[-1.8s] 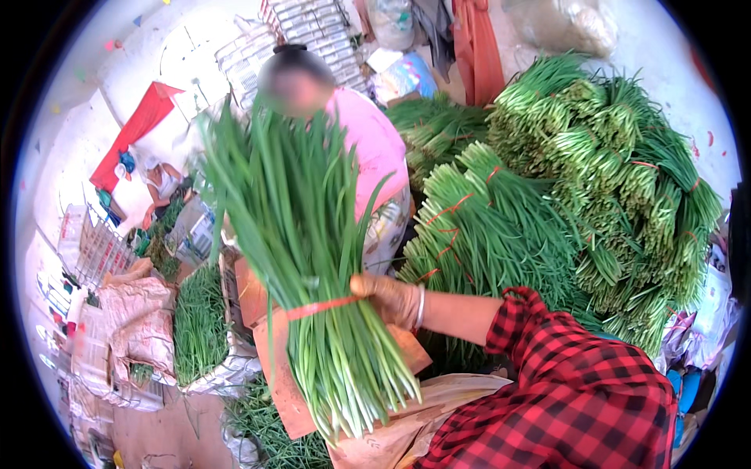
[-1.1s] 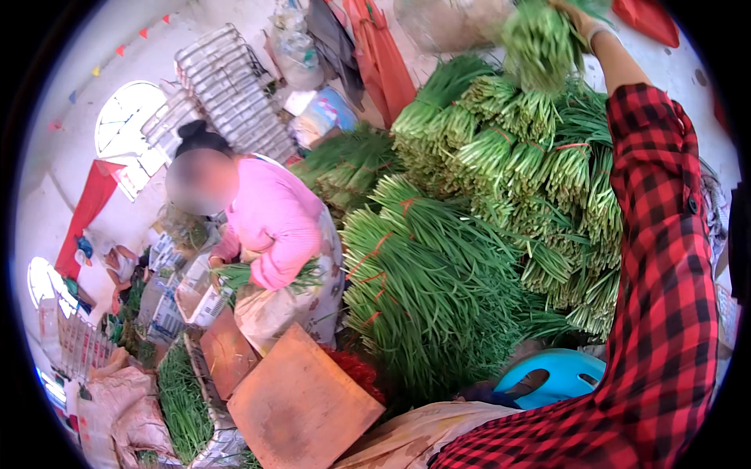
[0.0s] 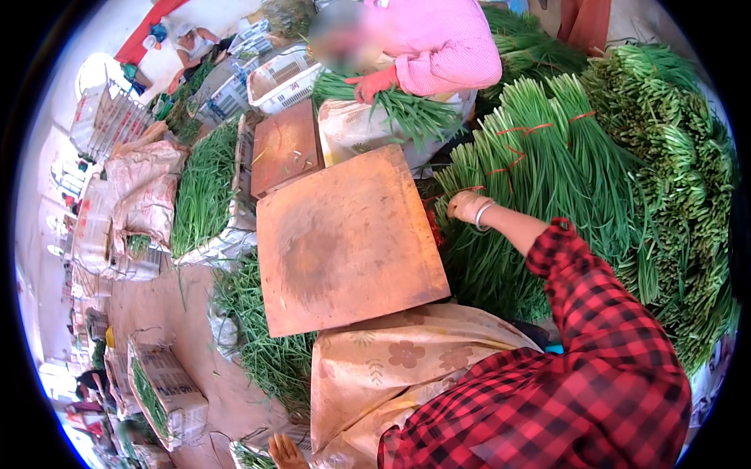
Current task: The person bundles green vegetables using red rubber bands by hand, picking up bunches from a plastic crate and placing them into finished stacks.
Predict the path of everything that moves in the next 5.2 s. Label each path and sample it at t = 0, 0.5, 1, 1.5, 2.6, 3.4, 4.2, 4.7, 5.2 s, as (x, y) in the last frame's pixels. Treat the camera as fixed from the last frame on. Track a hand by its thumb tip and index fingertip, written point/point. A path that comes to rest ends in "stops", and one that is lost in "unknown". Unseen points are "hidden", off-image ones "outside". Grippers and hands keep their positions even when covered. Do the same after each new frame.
thin red tie band: hidden hidden (433, 222) (464, 145) (326, 255) stops
left hand: (276, 454)/(275, 439) (274, 458)/(274, 444) (284, 459)/(280, 447) outside (338, 457)/(302, 436) outside outside outside outside
right hand: (451, 215)/(452, 215) (419, 222)/(423, 237) (446, 209)/(447, 216) (454, 98)/(461, 116) (245, 280)/(233, 277) (290, 463)/(292, 454) (295, 468)/(277, 450) outside outside

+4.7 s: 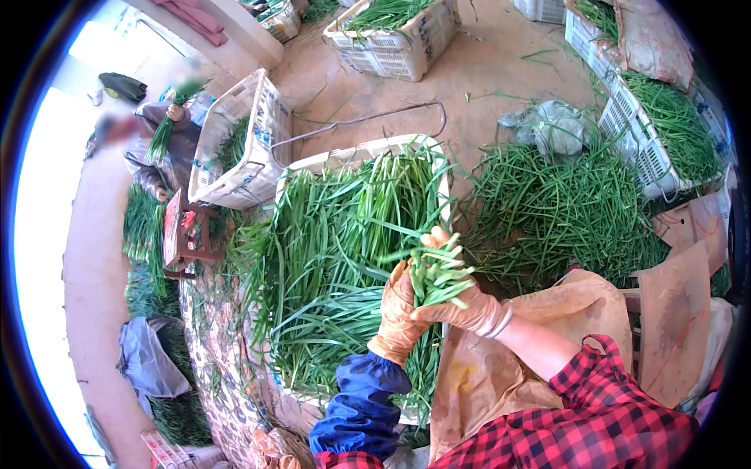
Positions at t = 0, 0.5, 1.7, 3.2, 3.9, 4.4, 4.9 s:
loose bunch of green chives: (428, 279) (419, 243) (532, 369) (556, 293) (448, 344) (447, 338) (461, 336)
left hand: (441, 294)/(416, 252) (393, 331)/(328, 297) (498, 384)/(509, 336) (522, 399)/(524, 386) (425, 438)/(433, 432) (415, 436)/(427, 423) (422, 433)/(434, 417)
right hand: (414, 321)/(439, 230) (402, 295)/(410, 164) (594, 256)/(545, 269) (609, 331)/(545, 301) (569, 293)/(540, 279) (543, 305)/(532, 314) (621, 210)/(612, 224)

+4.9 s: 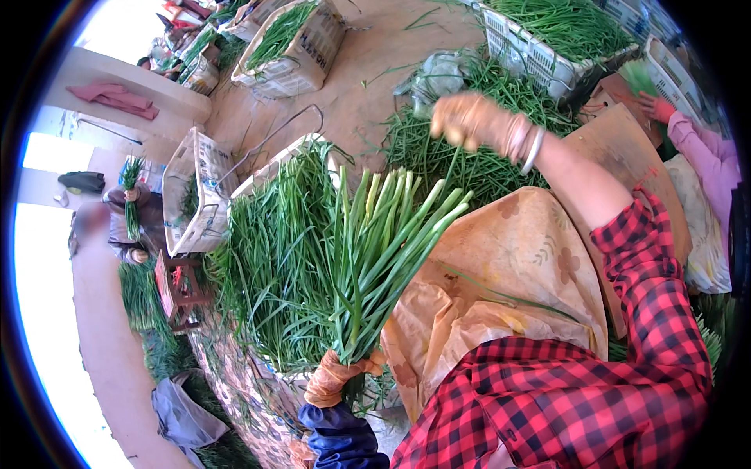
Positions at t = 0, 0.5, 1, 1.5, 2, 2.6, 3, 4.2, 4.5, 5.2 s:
loose bunch of green chives: (373, 272) (392, 295) (393, 291) (403, 299) (407, 299) (408, 306) (407, 294) stops
left hand: (367, 365)/(373, 348) (382, 368)/(384, 350) (382, 368)/(385, 352) (385, 371)/(387, 350) (380, 372)/(376, 336) (381, 367)/(381, 343) (393, 361)/(389, 345) stops
right hand: (438, 109)/(439, 124) (409, 238)/(398, 229) (443, 135)/(436, 88) (440, 144)/(441, 127) (413, 223)/(412, 232) (400, 243)/(397, 243) (444, 218)/(457, 204) (426, 160)/(428, 162) (434, 224)/(415, 207) (449, 196)/(448, 185)

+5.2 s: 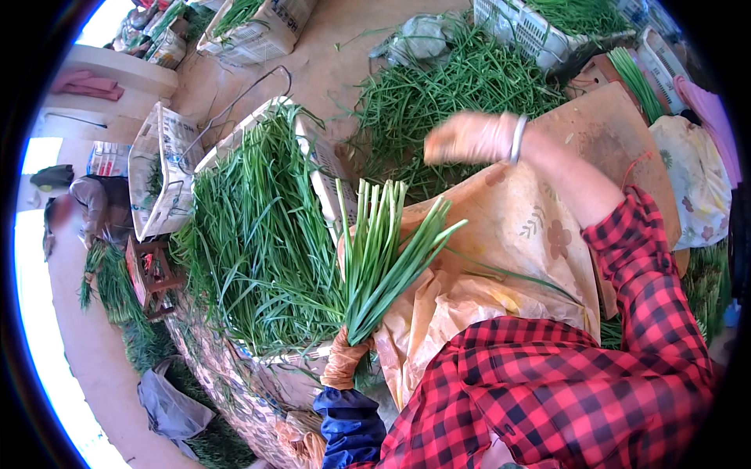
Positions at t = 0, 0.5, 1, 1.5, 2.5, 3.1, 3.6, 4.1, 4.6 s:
loose bunch of green chives: (378, 267) (365, 267) (393, 266) (400, 265) (384, 135) (377, 194) (378, 183) (365, 180) (373, 237)
left hand: (373, 341)/(367, 325) (371, 346)/(365, 330) (401, 361)/(391, 321) (401, 259)/(371, 215) (340, 223)/(375, 254) (403, 267)/(412, 238) (415, 277)/(414, 244) (395, 266)/(382, 235) (304, 333)/(292, 278)
right hand: (433, 161)/(430, 149) (450, 108)/(446, 119) (420, 169)/(381, 170) (398, 177)/(397, 173) (390, 302)/(361, 311) (428, 343)/(407, 344) (410, 237)/(419, 233) (446, 276)/(463, 265) (353, 308)/(293, 266)

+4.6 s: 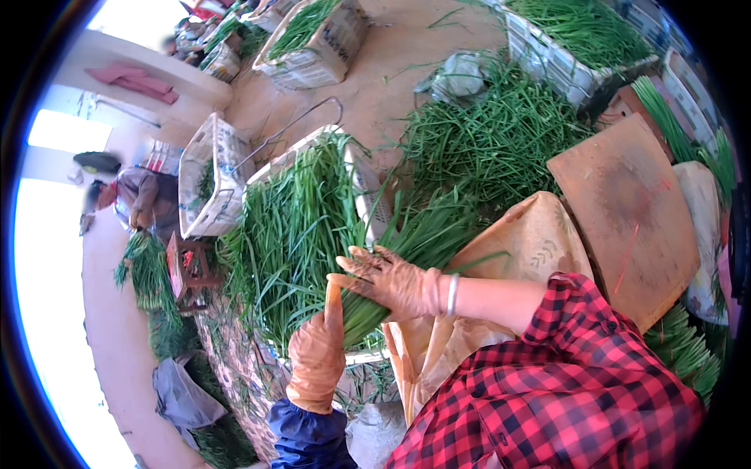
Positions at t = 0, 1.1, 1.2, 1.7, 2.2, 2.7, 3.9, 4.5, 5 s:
loose bunch of green chives: (405, 258) (653, 222) (651, 220) (655, 212) stops
loose bunch of green chives: hidden hidden hidden hidden (304, 204) (294, 203) (235, 251) (127, 273) (400, 313)
left hand: (332, 335)/(330, 285) (339, 316)/(291, 288) (340, 320)/(292, 290) (308, 272)/(284, 254) (330, 208)/(285, 193) (310, 216)/(272, 204) (370, 284)/(323, 284) (195, 395)/(181, 368) (344, 320)/(414, 284)
right hand: (380, 319)/(332, 274) (623, 212)/(646, 176) (621, 207)/(645, 174) (592, 159)/(590, 131) (433, 198)/(424, 189) (425, 206)/(415, 184) (210, 229)/(202, 204) (97, 228)/(84, 197) (406, 222)/(377, 208)

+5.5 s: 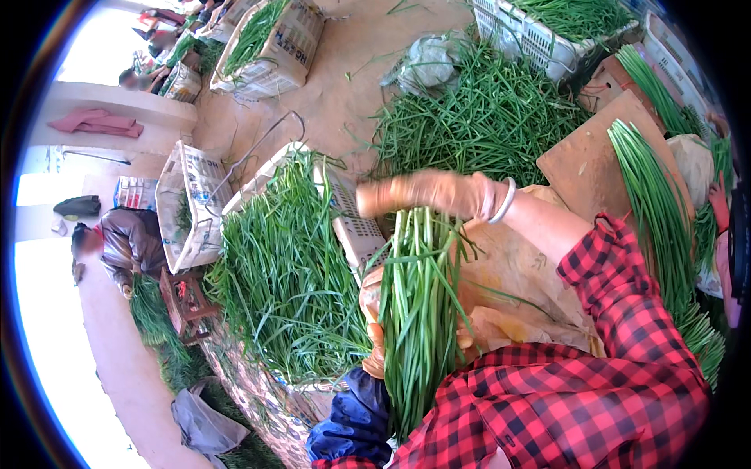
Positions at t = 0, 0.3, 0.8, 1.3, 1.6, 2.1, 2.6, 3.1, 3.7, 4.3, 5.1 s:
loose bunch of green chives: (417, 311) (380, 320) (349, 234) (378, 225) (381, 267) (386, 300) stops
left hand: (367, 329)/(441, 300) (329, 320)/(395, 292) (318, 267)/(317, 226) (406, 330)/(412, 313) (386, 366)/(388, 362) (391, 380)/(390, 384) (397, 380)/(398, 380) (393, 382)/(394, 385) (383, 381)/(387, 388) (389, 379)/(393, 387) (392, 379)/(395, 386)
right hand: (389, 202)/(369, 218) (453, 199)/(439, 262) (348, 285)/(327, 254) (427, 192)/(369, 194) (451, 141)/(429, 149) (481, 82)/(472, 89) (412, 193)/(420, 200) (407, 195)/(412, 204) (419, 251)/(416, 240) (417, 246)/(433, 248) (455, 223)/(457, 220)

